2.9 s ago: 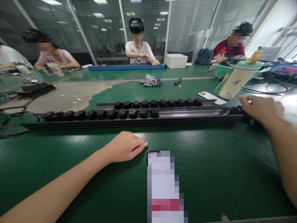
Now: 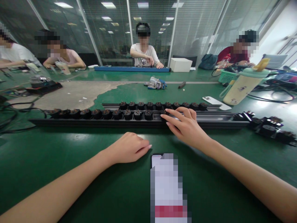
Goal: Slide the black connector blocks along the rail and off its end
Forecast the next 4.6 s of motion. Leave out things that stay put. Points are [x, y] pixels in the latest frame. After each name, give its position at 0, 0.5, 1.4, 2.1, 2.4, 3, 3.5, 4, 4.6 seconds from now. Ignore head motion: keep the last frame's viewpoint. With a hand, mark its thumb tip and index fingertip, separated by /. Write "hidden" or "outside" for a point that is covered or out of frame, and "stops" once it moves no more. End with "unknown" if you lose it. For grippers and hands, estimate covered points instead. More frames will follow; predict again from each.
black connector block: [165, 115] [167, 115] [168, 115] [168, 115] [172, 116] [175, 116] [177, 116] [180, 116] [183, 115]
right hand: [169, 125]/[162, 116] [171, 124]/[162, 117] [173, 123]/[165, 117] [170, 125]/[163, 117] [172, 123]/[166, 116] [175, 123]/[169, 116] [174, 123]/[169, 115] [178, 121]/[173, 115] [181, 119]/[177, 116]

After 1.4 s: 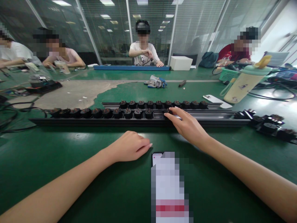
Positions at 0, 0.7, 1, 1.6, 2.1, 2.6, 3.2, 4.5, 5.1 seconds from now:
black connector block: [169, 114] [169, 114] [172, 114] [176, 114] [177, 114] [181, 114] [184, 114] [184, 114] [188, 115]
right hand: [174, 121]/[165, 115] [170, 123]/[164, 115] [173, 121]/[167, 114] [175, 121]/[170, 115] [174, 122]/[170, 113] [179, 120]/[174, 114] [182, 117]/[177, 114] [186, 116]/[179, 112] [190, 116]/[184, 112]

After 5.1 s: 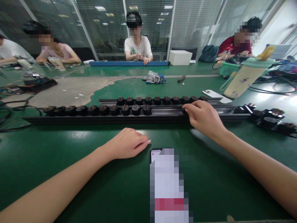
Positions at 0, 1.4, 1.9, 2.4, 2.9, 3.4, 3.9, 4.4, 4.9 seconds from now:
black connector block: [187, 110] [191, 110] [191, 110] [193, 110] [196, 110] [199, 109] [200, 109] [205, 108] [210, 107]
right hand: [189, 111]/[183, 107] [190, 108]/[187, 109] [190, 109]/[187, 109] [193, 108]/[190, 109] [195, 108]/[193, 108] [192, 107]/[198, 105] [193, 107]/[199, 107] [198, 107]/[204, 107] [202, 107]/[210, 107]

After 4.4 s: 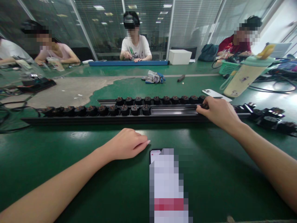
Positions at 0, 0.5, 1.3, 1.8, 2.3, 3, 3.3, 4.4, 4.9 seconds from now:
black connector block: [204, 108] [210, 106] [216, 106] [219, 106] [223, 105] [229, 105] [231, 105] [234, 105] [237, 106]
right hand: [197, 107]/[203, 107] [202, 107]/[210, 107] [209, 105]/[217, 107] [212, 105]/[220, 107] [215, 105]/[223, 107] [220, 105]/[230, 107] [221, 105]/[231, 107] [223, 105]/[234, 106] [226, 105]/[238, 108]

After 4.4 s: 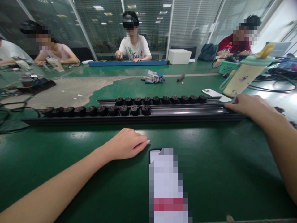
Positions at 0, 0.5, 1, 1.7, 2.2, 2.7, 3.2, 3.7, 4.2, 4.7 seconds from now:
black connector block: [234, 105] [237, 105] [238, 106] [238, 107] [240, 107] [242, 107] [243, 107] [246, 108] stops
right hand: [223, 104]/[234, 105] [226, 104]/[238, 107] [227, 104]/[238, 105] [230, 104]/[240, 104] unknown

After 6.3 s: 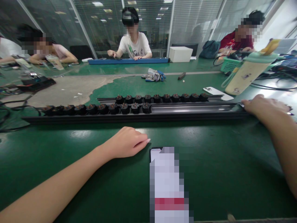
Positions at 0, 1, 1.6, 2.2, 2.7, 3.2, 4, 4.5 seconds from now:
black connector block: [147, 108] [147, 108] [149, 108] [155, 108] [156, 108] [159, 108] [164, 108] [168, 108]
left hand: [149, 141]/[138, 147] [143, 124]/[145, 108] [148, 125]/[148, 107] [153, 128]/[154, 108] [148, 125]/[152, 113] [147, 129]/[150, 126] [147, 129]/[147, 131] [147, 129]/[148, 127]

